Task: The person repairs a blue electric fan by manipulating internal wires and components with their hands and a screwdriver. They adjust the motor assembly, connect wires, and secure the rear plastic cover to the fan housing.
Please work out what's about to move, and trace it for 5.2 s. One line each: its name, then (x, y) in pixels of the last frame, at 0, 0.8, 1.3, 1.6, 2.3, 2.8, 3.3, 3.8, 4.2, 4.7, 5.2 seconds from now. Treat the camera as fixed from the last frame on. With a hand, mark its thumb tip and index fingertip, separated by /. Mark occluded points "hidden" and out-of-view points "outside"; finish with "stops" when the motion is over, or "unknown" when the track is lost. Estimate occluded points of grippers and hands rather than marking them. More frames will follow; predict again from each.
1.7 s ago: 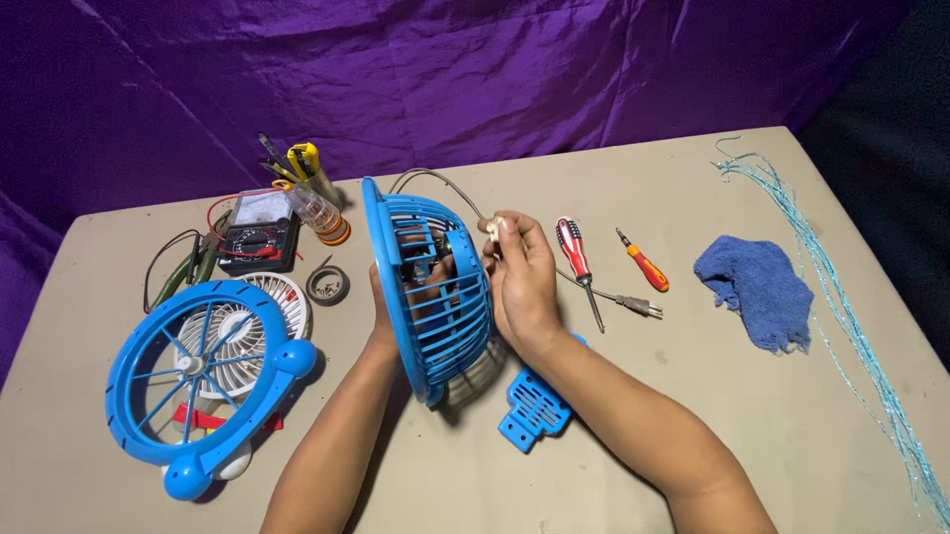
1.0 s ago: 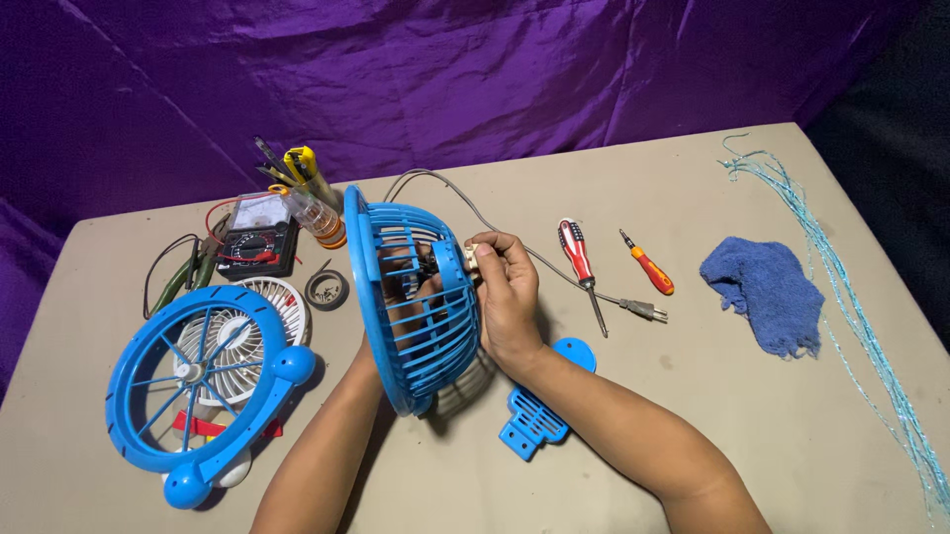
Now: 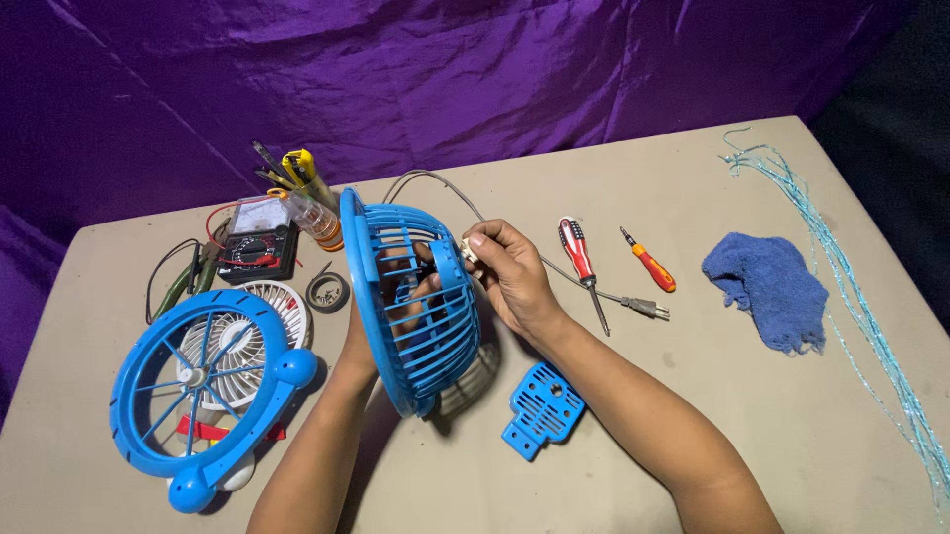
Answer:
blue fan housing with motor: (411, 303) (416, 300) (449, 280) (491, 253) (505, 252) (489, 250) (489, 250) (489, 250) (489, 250) (505, 261) (504, 256)
small white plastic fan part: (469, 251) (486, 242) (529, 217) (555, 201) (619, 163) (337, 293) hidden hidden hidden hidden hidden
left hand: (427, 302)/(418, 255) (434, 299)/(428, 250) (469, 250)/(457, 223) (516, 241)/(503, 222) (495, 232)/(496, 213) (268, 296)/(270, 271) (178, 361)/(177, 341) (193, 346)/(194, 328) (334, 276)/(338, 256) (503, 237)/(508, 223) (503, 243)/(504, 237)
right hand: (476, 239)/(470, 239) (490, 231)/(486, 237) (549, 228)/(548, 229) (560, 220)/(556, 217) (625, 153)/(621, 148) (345, 298)/(341, 288) (260, 347)/(253, 334) (273, 292)/(270, 287) (469, 219)/(464, 208) (536, 229)/(511, 219) (524, 236)/(521, 230)

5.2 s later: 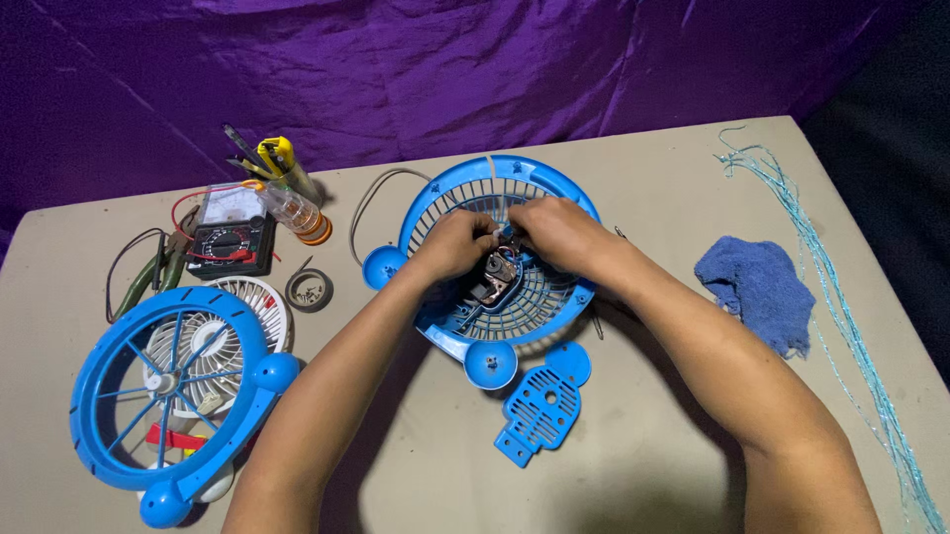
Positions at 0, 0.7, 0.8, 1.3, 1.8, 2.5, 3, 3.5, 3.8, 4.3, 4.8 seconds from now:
left hand: (497, 240)/(498, 234) (497, 248)/(502, 243) (498, 248)/(503, 243) (498, 249)/(508, 244) (497, 249)/(508, 244) (496, 251)/(504, 241) (499, 253)/(508, 252) (501, 250)/(505, 251) (499, 247)/(503, 246) stops
right hand: (521, 235)/(518, 228) (530, 236)/(525, 231) (529, 236)/(524, 233) (530, 248)/(516, 230) (529, 246)/(509, 225) (528, 256)/(527, 222) (532, 255)/(522, 229) (536, 247)/(531, 238) (536, 239)/(534, 237) (534, 234)/(534, 240) (532, 241)/(526, 235)

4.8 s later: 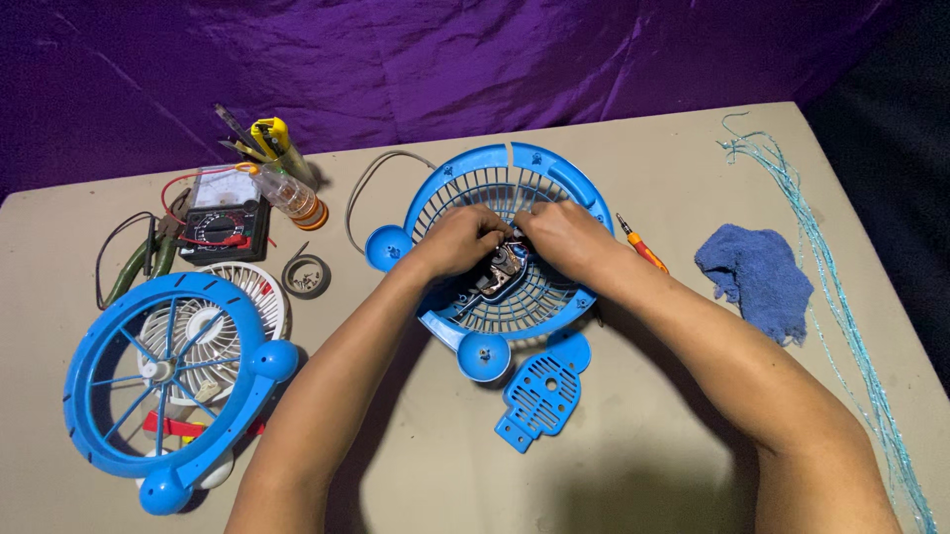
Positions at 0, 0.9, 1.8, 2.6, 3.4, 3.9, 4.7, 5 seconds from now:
right hand: (534, 229)/(529, 222) (530, 236)/(527, 228) (535, 232)/(512, 223) (540, 213)/(519, 207) (548, 236)/(546, 231) (545, 233)/(548, 229) (549, 233)/(546, 230) (549, 220)/(547, 221)

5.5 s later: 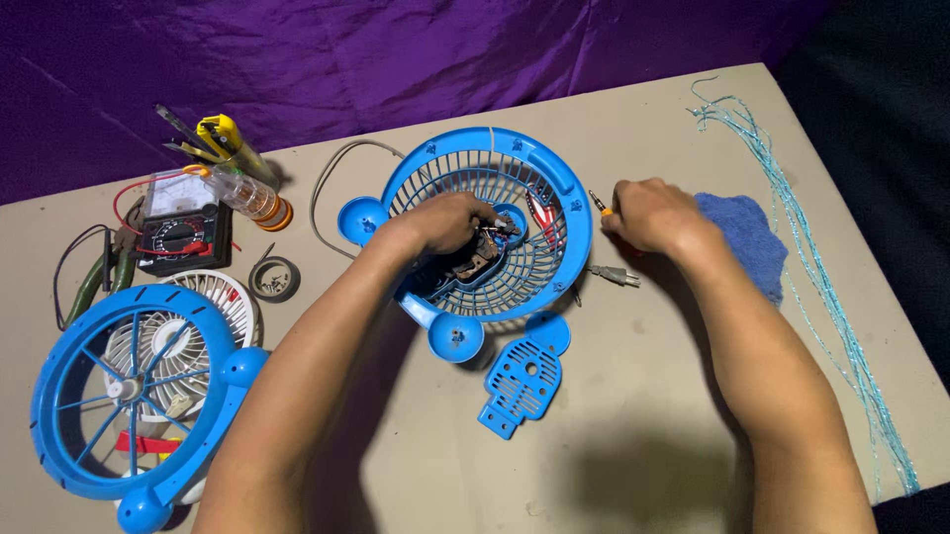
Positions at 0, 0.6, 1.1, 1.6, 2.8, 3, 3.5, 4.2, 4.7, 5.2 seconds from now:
screwdriver with American flag handle: (546, 227) (590, 166) (646, 90) (545, 153) (537, 174) (528, 183) (531, 180) (534, 182) (536, 181) (526, 180)
right hand: (608, 221)/(623, 207) (549, 212)/(551, 171) (648, 85)/(711, 8) (541, 155)/(560, 83) (535, 163)/(537, 128) (511, 177)/(517, 143) (509, 153)/(536, 134) (518, 164)/(536, 135) (521, 153)/(543, 131) (518, 152)/(523, 125)

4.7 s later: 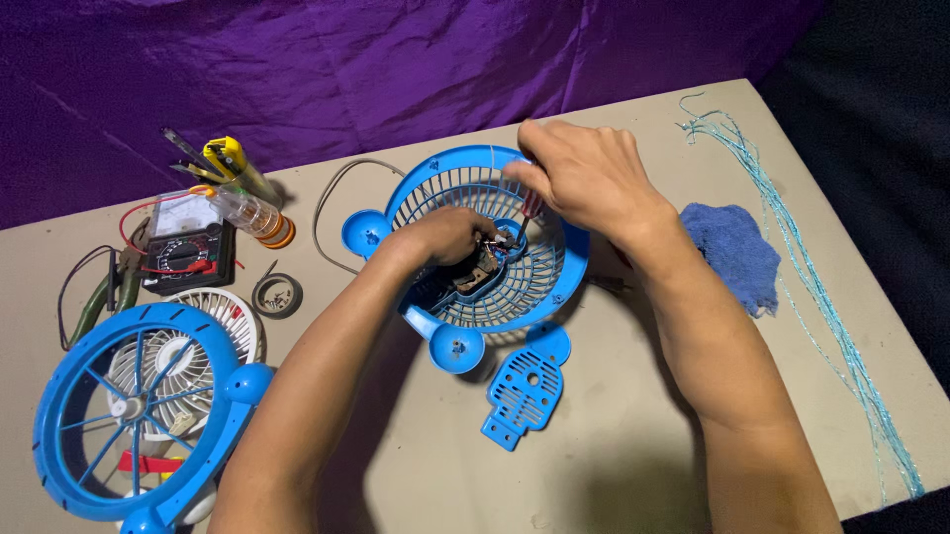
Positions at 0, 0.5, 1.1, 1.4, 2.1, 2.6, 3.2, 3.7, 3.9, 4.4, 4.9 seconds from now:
screwdriver with American flag handle: (531, 200) (522, 200) (515, 199) (523, 198) (522, 192) (537, 199) (634, 147) (650, 215) (625, 263) (606, 276) (607, 272)
left hand: (470, 239)/(497, 235) (468, 239)/(497, 236) (467, 240)/(498, 235) (470, 239)/(497, 235) (469, 240)/(498, 233) (468, 239)/(494, 235) (465, 240)/(495, 230) (345, 198)/(365, 178) (309, 212)/(319, 194) (362, 243)/(363, 237) (287, 207)/(286, 197)
right hand: (515, 173)/(536, 152) (513, 172)/(517, 147) (495, 190)/(512, 158) (516, 166)/(534, 138) (512, 175)/(508, 144) (525, 153)/(560, 145) (676, 81)/(691, 94) (657, 175)/(652, 188) (623, 212)/(626, 210) (580, 232)/(597, 215) (582, 229)/(599, 216)

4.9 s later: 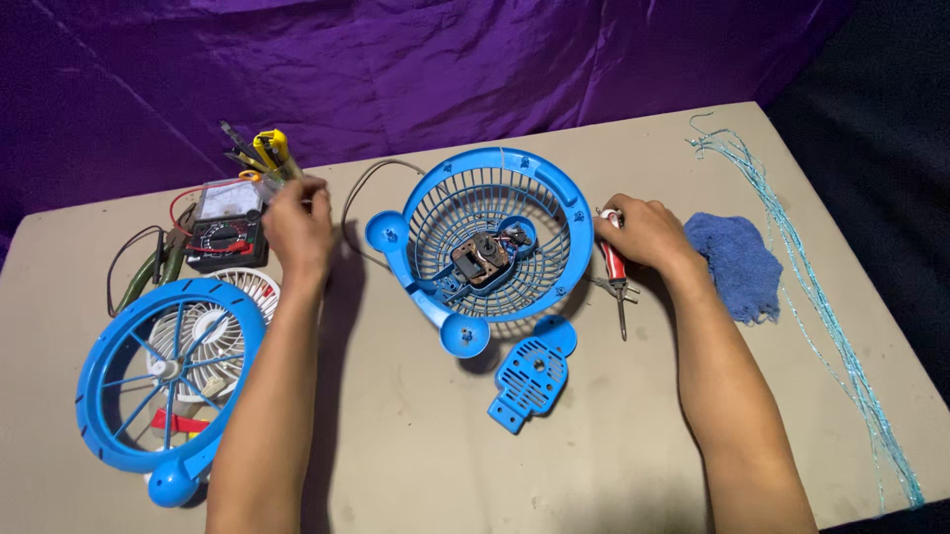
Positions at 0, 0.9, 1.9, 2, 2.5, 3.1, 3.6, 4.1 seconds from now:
blue fan housing with motor: (493, 239) (493, 239) (488, 242) (481, 245) (472, 256) stops
screwdriver with American flag handle: (615, 267) hidden hidden hidden (607, 245) stops
left hand: (323, 191)/(322, 183) (507, 193)/(505, 173) (416, 210)/(407, 190) (417, 198)/(410, 181) (462, 192)/(464, 164) (483, 291)/(491, 272) (468, 295)/(487, 288) (475, 300)/(493, 294)
right hand: (592, 224)/(609, 215) (511, 209)/(506, 192) (551, 211)/(554, 210) (552, 229)/(555, 231) (563, 290)/(563, 292) (535, 267)/(533, 259) (524, 270)/(515, 268) (519, 259)/(500, 248)

